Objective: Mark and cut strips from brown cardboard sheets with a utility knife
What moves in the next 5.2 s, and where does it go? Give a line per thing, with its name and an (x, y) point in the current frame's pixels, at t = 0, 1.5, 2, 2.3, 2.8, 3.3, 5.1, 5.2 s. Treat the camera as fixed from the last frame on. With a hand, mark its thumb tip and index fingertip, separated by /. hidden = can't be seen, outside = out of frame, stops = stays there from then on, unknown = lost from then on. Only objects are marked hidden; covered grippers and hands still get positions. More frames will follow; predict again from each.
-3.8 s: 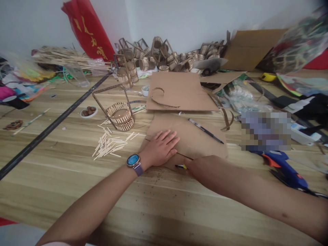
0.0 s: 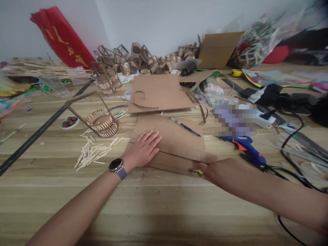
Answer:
yellow and black utility knife: hidden (217, 177) (244, 181) (210, 168) (165, 162) (167, 163) (241, 181) (242, 180)
left hand: (159, 149)/(161, 137) (159, 149)/(161, 138) (158, 150)/(161, 138) (159, 148)/(161, 138) (151, 139)/(156, 135) (152, 140)/(158, 137) (140, 140)/(140, 137) (135, 143)/(133, 141)

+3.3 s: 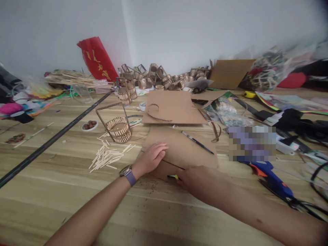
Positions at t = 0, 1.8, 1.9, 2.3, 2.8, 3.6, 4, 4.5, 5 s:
yellow and black utility knife: (177, 178) (262, 213) (264, 211) (216, 194) (175, 179) (173, 180) (174, 180) (176, 181) (182, 182)
brown cardboard sheet with marked lines: (179, 154) (182, 159) (180, 158) (189, 161) (190, 157) stops
left hand: (164, 151)/(169, 149) (152, 150)/(152, 146) (147, 152)/(145, 150) (156, 166)/(154, 169) (169, 163)/(169, 151) stops
right hand: (181, 178)/(183, 181) (262, 214)/(264, 220) (263, 214)/(266, 222) unknown

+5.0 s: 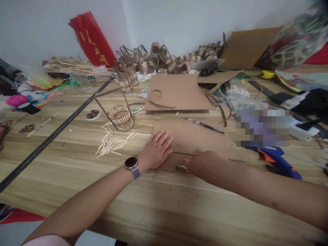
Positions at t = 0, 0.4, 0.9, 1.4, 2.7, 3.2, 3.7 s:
yellow and black utility knife: (184, 167) (189, 167) (207, 170) hidden (166, 166) (167, 166) (187, 168)
right hand: (197, 166)/(191, 168) (202, 165)/(196, 167) (217, 167)/(209, 169) unknown

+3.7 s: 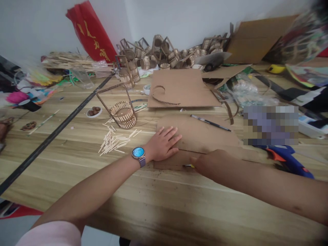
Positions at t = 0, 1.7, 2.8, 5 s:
yellow and black utility knife: (192, 166) hidden (162, 168) (151, 163)

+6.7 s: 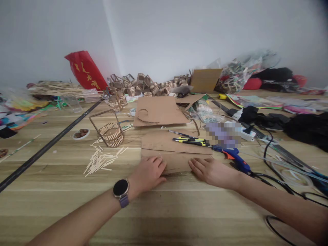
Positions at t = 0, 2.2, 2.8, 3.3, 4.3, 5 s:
yellow and black utility knife: (192, 141) (192, 141) (185, 146) (215, 151) (245, 177) (233, 167)
brown cardboard sheet with marked lines: (175, 152) (170, 157) (168, 157) (163, 152) stops
left hand: (164, 177)/(165, 164) (151, 174)/(159, 168) (148, 180)/(155, 176) (146, 175)/(154, 171) (156, 178)/(152, 173) (165, 188)/(171, 165)
right hand: (197, 167)/(189, 164) (207, 173)/(196, 169) (188, 150)/(185, 145) (209, 152)/(209, 157) (230, 171)/(227, 172) (232, 181)/(219, 168)

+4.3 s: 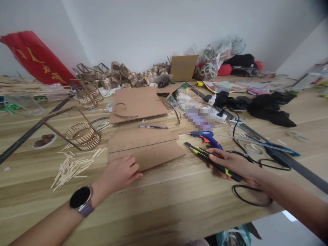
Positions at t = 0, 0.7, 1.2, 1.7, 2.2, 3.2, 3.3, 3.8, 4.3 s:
yellow and black utility knife: (213, 161) (204, 154) (208, 158) (209, 165) (208, 168) (207, 173) (207, 173) (203, 165) (200, 162)
left hand: (138, 174)/(134, 170) (148, 183)/(153, 158) (151, 188)/(156, 162) (163, 167)/(158, 167) (174, 165)/(185, 158) (174, 163)/(183, 156) (174, 163)/(183, 155) (174, 157)/(181, 150) (174, 155)/(180, 147)
right hand: (205, 154)/(203, 155) (208, 162)/(197, 152) (213, 164)/(200, 155) (213, 171)/(199, 160) (212, 174)/(200, 162) (210, 178)/(197, 166) (209, 178)/(197, 166) (205, 170)/(195, 158) (201, 165)/(195, 155)

